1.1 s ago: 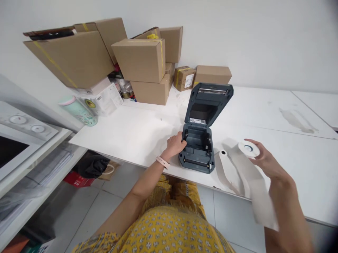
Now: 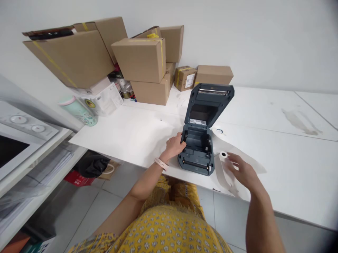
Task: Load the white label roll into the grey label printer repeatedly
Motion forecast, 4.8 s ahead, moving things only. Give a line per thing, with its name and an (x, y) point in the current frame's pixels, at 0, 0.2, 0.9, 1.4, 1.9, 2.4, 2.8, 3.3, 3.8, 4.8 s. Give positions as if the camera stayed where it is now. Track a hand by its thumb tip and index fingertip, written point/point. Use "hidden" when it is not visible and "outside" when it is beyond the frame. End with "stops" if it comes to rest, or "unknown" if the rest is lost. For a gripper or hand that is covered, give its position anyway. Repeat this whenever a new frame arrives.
small white label roll: (223, 157) (225, 156) (197, 151) (195, 151) (192, 147) (191, 148) (192, 147) (194, 151) stops
left hand: (182, 142)/(182, 134) (182, 142)/(182, 134) (183, 142)/(182, 135) (185, 142)/(183, 138) (186, 142)/(183, 138) (185, 142)/(184, 138) (185, 142)/(183, 137) (191, 164)/(182, 145) (191, 169)/(178, 148) (185, 161)/(178, 148)
right hand: (223, 161)/(224, 155) (228, 156)/(224, 148) (190, 145)/(191, 144) (189, 144)/(189, 145) (192, 158)/(190, 149) (188, 165)/(186, 154) (188, 167)/(186, 156) (212, 152)/(208, 144) (240, 99)/(221, 99) (210, 167)/(204, 156)

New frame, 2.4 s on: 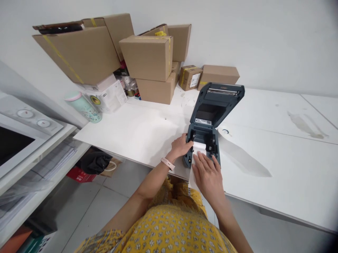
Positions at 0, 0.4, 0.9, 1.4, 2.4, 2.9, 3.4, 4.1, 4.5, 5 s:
grey label printer: (203, 143) (203, 142) (203, 143) (205, 143) (205, 145) (204, 145) (205, 145) (206, 145) (211, 143) (205, 142)
small white label roll: (199, 147) (200, 147) (205, 150) stops
left hand: (191, 142)/(189, 137) (192, 142)/(189, 136) (198, 163)/(189, 144) (198, 169)/(184, 147) (192, 160)/(184, 147) (208, 173)/(208, 186) unknown
right hand: (194, 164)/(192, 153) (194, 167)/(193, 155) (221, 152)/(217, 143) (255, 99)/(233, 99) (218, 167)/(212, 155) (218, 166)/(209, 156) (212, 160)/(205, 153) (208, 168)/(211, 157) (233, 159)/(237, 139) (229, 92)/(247, 74)

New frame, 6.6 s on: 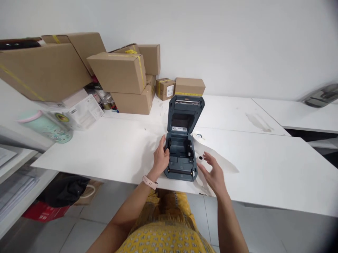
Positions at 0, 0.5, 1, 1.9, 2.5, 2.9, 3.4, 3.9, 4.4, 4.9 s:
large white label roll: (199, 138) (199, 138) (191, 141) (178, 147) stops
left hand: (167, 150)/(165, 135) (168, 150)/(165, 135) (168, 150)/(166, 136) (167, 150)/(165, 135) (167, 150)/(166, 136) (168, 149)/(166, 136) (178, 169)/(165, 153) (177, 176)/(163, 157) (172, 165)/(160, 152) (173, 165)/(163, 151)
right hand: (201, 162)/(204, 154) (203, 143)/(198, 132) unknown

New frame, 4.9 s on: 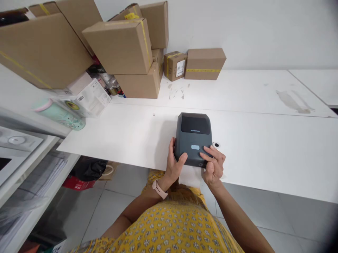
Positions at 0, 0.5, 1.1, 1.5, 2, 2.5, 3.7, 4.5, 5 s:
large white label roll: (192, 136) (192, 136) (192, 136) (192, 136) (192, 136) (192, 136) (192, 136) (192, 137) (275, 133)
left hand: (185, 153)/(173, 139) (192, 178)/(192, 176) (199, 181)/(198, 175) (199, 180)/(198, 176) (168, 158)/(169, 158) (183, 162)/(175, 144) (180, 139)/(178, 127) (179, 140)/(174, 122) (179, 139)/(176, 123)
right hand: (210, 165)/(201, 155) (213, 162)/(200, 155) (212, 161)/(200, 155) (211, 160)/(199, 155) (196, 152)/(194, 153) (207, 165)/(208, 150) (214, 81)/(224, 60) (188, 143)/(181, 125) (260, 136)/(279, 109)

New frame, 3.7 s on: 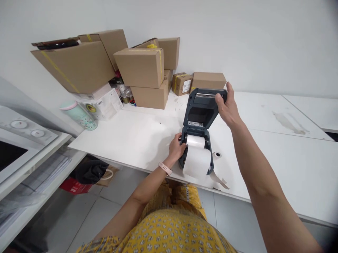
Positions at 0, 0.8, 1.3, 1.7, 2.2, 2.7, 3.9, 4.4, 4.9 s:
large white label roll: (195, 142) (195, 142) (268, 142) (242, 149) (239, 147) stops
small white label roll: (217, 156) (217, 156) (217, 156) (217, 156) (217, 156) (226, 154) (194, 145) stops
right hand: (216, 96)/(225, 81) (191, 148)/(186, 132) (256, 145)/(271, 123) (237, 151)/(245, 138) (236, 162)/(236, 151) (227, 154)/(220, 145) (194, 161)/(189, 153) (195, 166)/(188, 161) (196, 168)/(189, 163)

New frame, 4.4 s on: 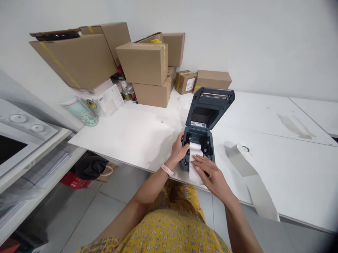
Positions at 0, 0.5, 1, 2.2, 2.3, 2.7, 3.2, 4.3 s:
left hand: (187, 145)/(186, 132) (189, 145)/(186, 133) (196, 153)/(184, 138) (196, 173)/(175, 147) (196, 174)/(175, 147) (189, 157)/(177, 145) (185, 169)/(183, 169) (205, 174)/(201, 189)
right hand: (197, 168)/(190, 163) (198, 170)/(191, 165) (197, 175)/(192, 168) (209, 170)/(207, 158) (208, 172)/(205, 160) (211, 173)/(205, 160) (214, 172)/(204, 162) (212, 170)/(204, 160)

